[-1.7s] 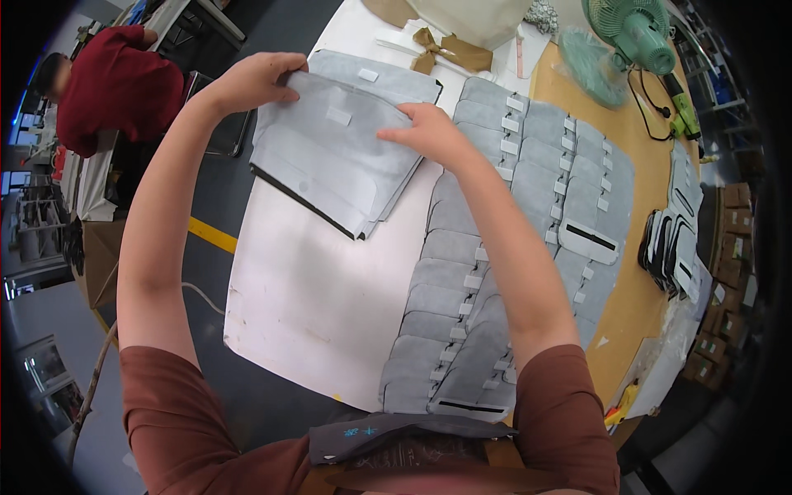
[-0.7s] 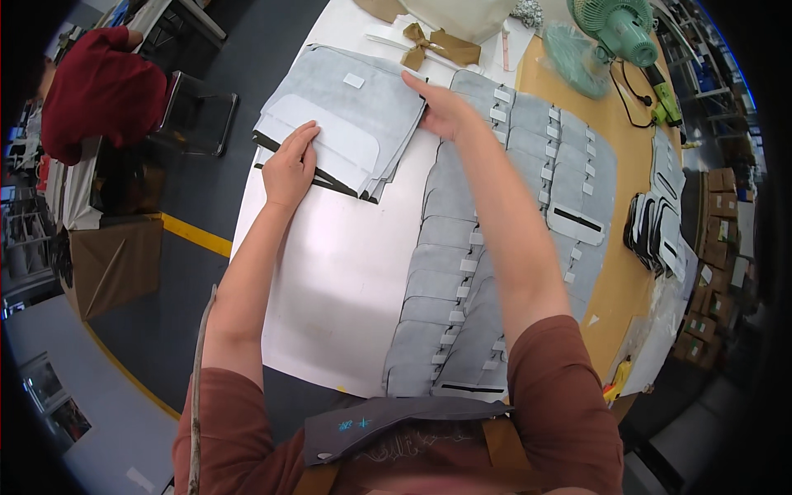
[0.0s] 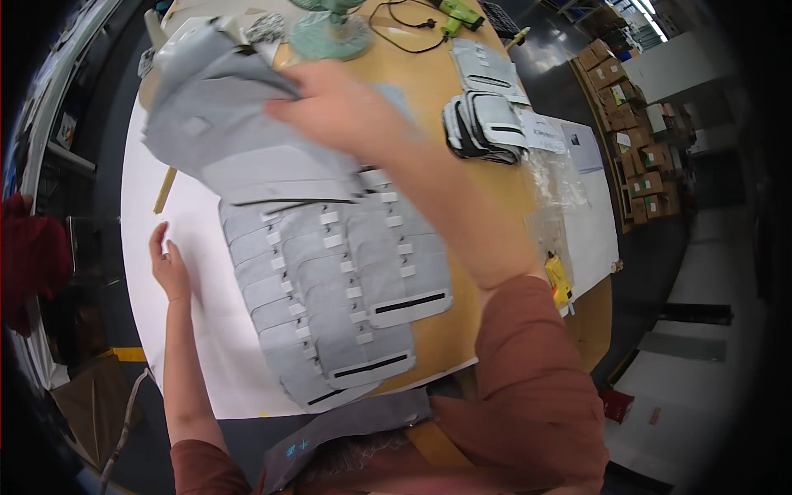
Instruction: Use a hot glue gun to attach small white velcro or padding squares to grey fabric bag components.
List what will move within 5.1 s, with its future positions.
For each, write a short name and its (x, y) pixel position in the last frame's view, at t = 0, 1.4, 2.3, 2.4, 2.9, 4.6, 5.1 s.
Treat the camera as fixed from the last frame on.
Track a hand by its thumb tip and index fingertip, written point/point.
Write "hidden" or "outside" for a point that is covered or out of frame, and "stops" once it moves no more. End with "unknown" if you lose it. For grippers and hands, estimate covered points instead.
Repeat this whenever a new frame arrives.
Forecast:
stack of large grey and black fabric panels: (247, 130) (595, 98) (489, 72) (487, 72) (488, 71) hidden hidden
left hand: (167, 242)/(161, 224) (379, 174)/(383, 164) (405, 188)/(414, 179) (403, 192)/(413, 182) (405, 203)/(415, 192) (340, 333)/(339, 328) (263, 340)/(260, 343)
right hand: (266, 112)/(264, 95) (619, 83)/(617, 85) (509, 94)/(498, 79) (504, 97)/(494, 80) (496, 102)/(489, 81) (486, 385)/(482, 393) (432, 372)/(433, 373)

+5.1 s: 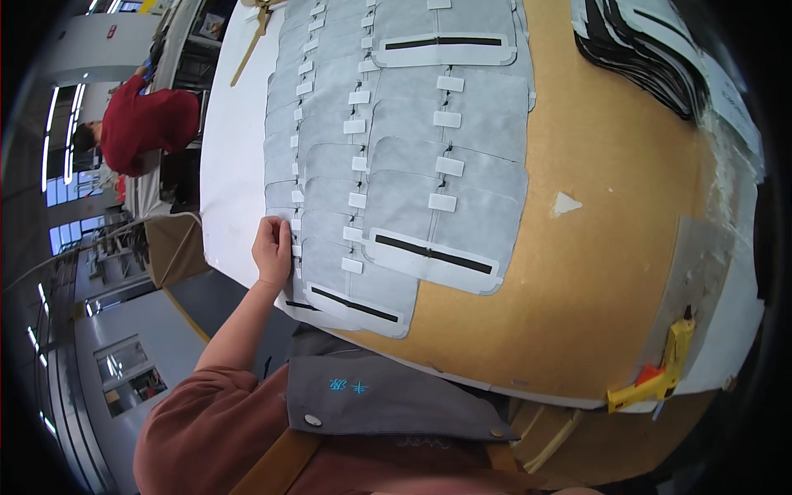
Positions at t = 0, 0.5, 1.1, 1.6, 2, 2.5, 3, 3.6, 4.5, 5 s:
left hand: (285, 222)/(282, 224) (287, 226)/(285, 227) (285, 209)/(280, 207) (337, 262)/(336, 253) (404, 291)/(405, 269) (419, 357)/(419, 358) (411, 347)/(406, 340) (296, 238)/(284, 239) (282, 235)/(268, 214) (265, 256)/(254, 249)
right hand: (487, 361)/(488, 362) (510, 331)/(509, 332) (552, 365)/(552, 364) (563, 376)/(561, 372) (515, 413)/(515, 415) (552, 388)/(553, 387) (447, 333)/(439, 300) (434, 310)/(425, 270) unknown

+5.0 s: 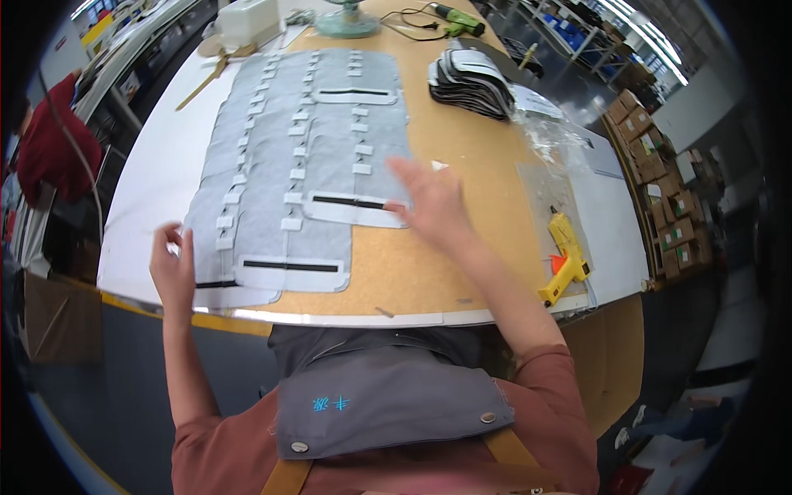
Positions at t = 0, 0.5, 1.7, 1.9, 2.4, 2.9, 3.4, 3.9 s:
grey zipper panel with black patch: hidden hidden hidden (435, 139) (439, 129) (435, 252) (430, 228) (430, 228)
grey zipper panel with black patch: hidden hidden hidden hidden (435, 155) (442, 152) (475, 125) (443, 277)
left hand: (191, 236)/(181, 228) (306, 292)/(307, 286) (306, 293)/(309, 284) (308, 290)/(310, 283) (308, 285)/(311, 280) (392, 294)/(396, 258) (398, 294)/(396, 264) (384, 254)/(384, 268)
right hand: (392, 204)/(396, 167) (469, 86)/(486, 56) (490, 68)/(496, 60) (446, 158)/(451, 146) (464, 158)/(467, 151) (440, 174)/(450, 155) (481, 137)/(482, 125) (436, 251)/(436, 250)

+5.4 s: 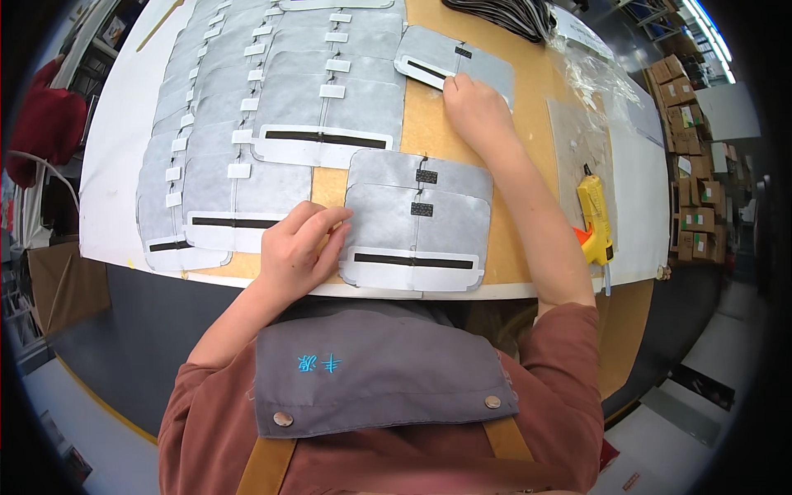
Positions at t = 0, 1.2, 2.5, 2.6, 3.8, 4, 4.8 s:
grey zipper panel with black patch: (418, 173) (418, 173) (431, 170) (431, 171) (435, 140) stops
grey zipper panel with black patch: (416, 238) (416, 238) (428, 204) (430, 205) (434, 172) stops
grey zipper panel with black patch: (453, 67) (405, 284) (405, 259) (409, 259) (431, 233) stops
left hand: (343, 226)/(346, 213) (363, 251)/(361, 230) (361, 174)/(366, 147) (363, 175)/(368, 147) (299, 79)/(280, 61) (298, 77)/(272, 59) (285, 54)/(269, 56)
right hand: (445, 100)/(456, 94) (457, 248)/(464, 237) (447, 193)/(466, 181) (451, 194)/(469, 178) (490, 187)/(486, 171) stops

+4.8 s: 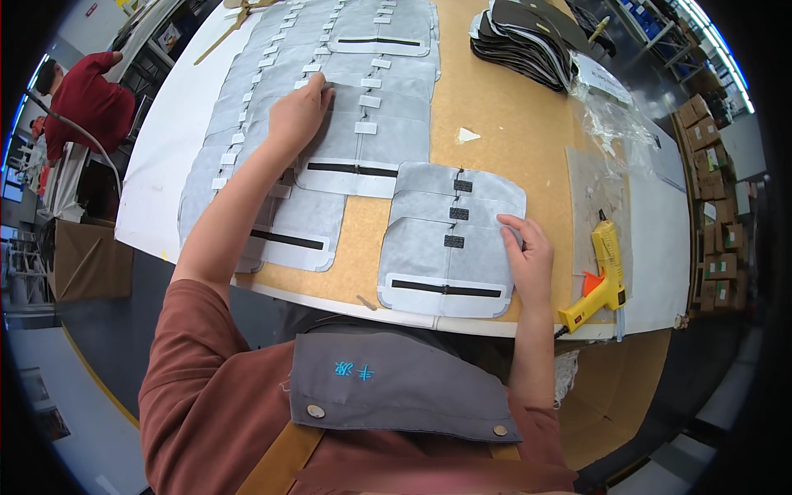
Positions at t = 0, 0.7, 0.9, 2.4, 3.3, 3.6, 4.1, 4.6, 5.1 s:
yellow hot glue gun: (605, 276) (605, 276) (605, 276) (638, 286) (674, 387) (614, 339) (431, 263) (569, 286) (644, 337)
left hand: (332, 91)/(317, 91) (350, 147)/(347, 126) (378, 237)/(376, 215) (360, 250)/(356, 282) (360, 314)/(358, 306) (243, 276)/(241, 279) (194, 268)/(207, 264) (105, 332)/(117, 338) (225, 334)/(215, 337)
right hand: (506, 231)/(504, 220) (507, 229)/(514, 205) (519, 236)/(533, 210) (595, 331)/(603, 297) (649, 418)/(665, 375) (557, 374)/(552, 355) (395, 316)/(394, 293) (537, 341)/(547, 269) (622, 371)/(637, 318)

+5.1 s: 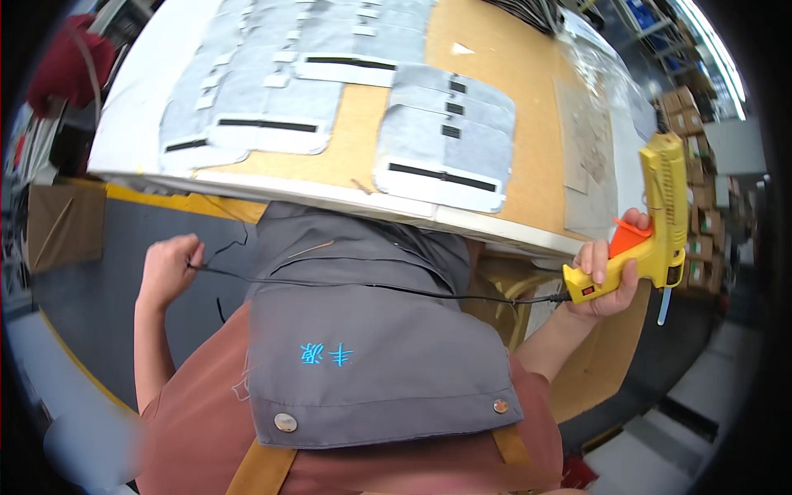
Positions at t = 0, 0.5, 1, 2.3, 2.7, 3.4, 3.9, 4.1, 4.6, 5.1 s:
yellow hot glue gun: (653, 233) (548, 205) (532, 191) (526, 195) (526, 196) (527, 194) (524, 191) (531, 195) (534, 201) (523, 192)
left hand: (199, 250)/(187, 254) (388, 177)/(400, 155) (418, 179)/(430, 137) (412, 180)/(428, 133) (411, 186)/(426, 138) stops
right hand: (639, 266)/(644, 215) (544, 246)/(542, 201) (534, 231)/(527, 193) (526, 236)/(522, 205) (526, 236)/(524, 204) (526, 232)/(525, 202) (523, 228)/(521, 200) (529, 233)/(528, 206) (530, 238)/(532, 210) (524, 225)/(523, 198)

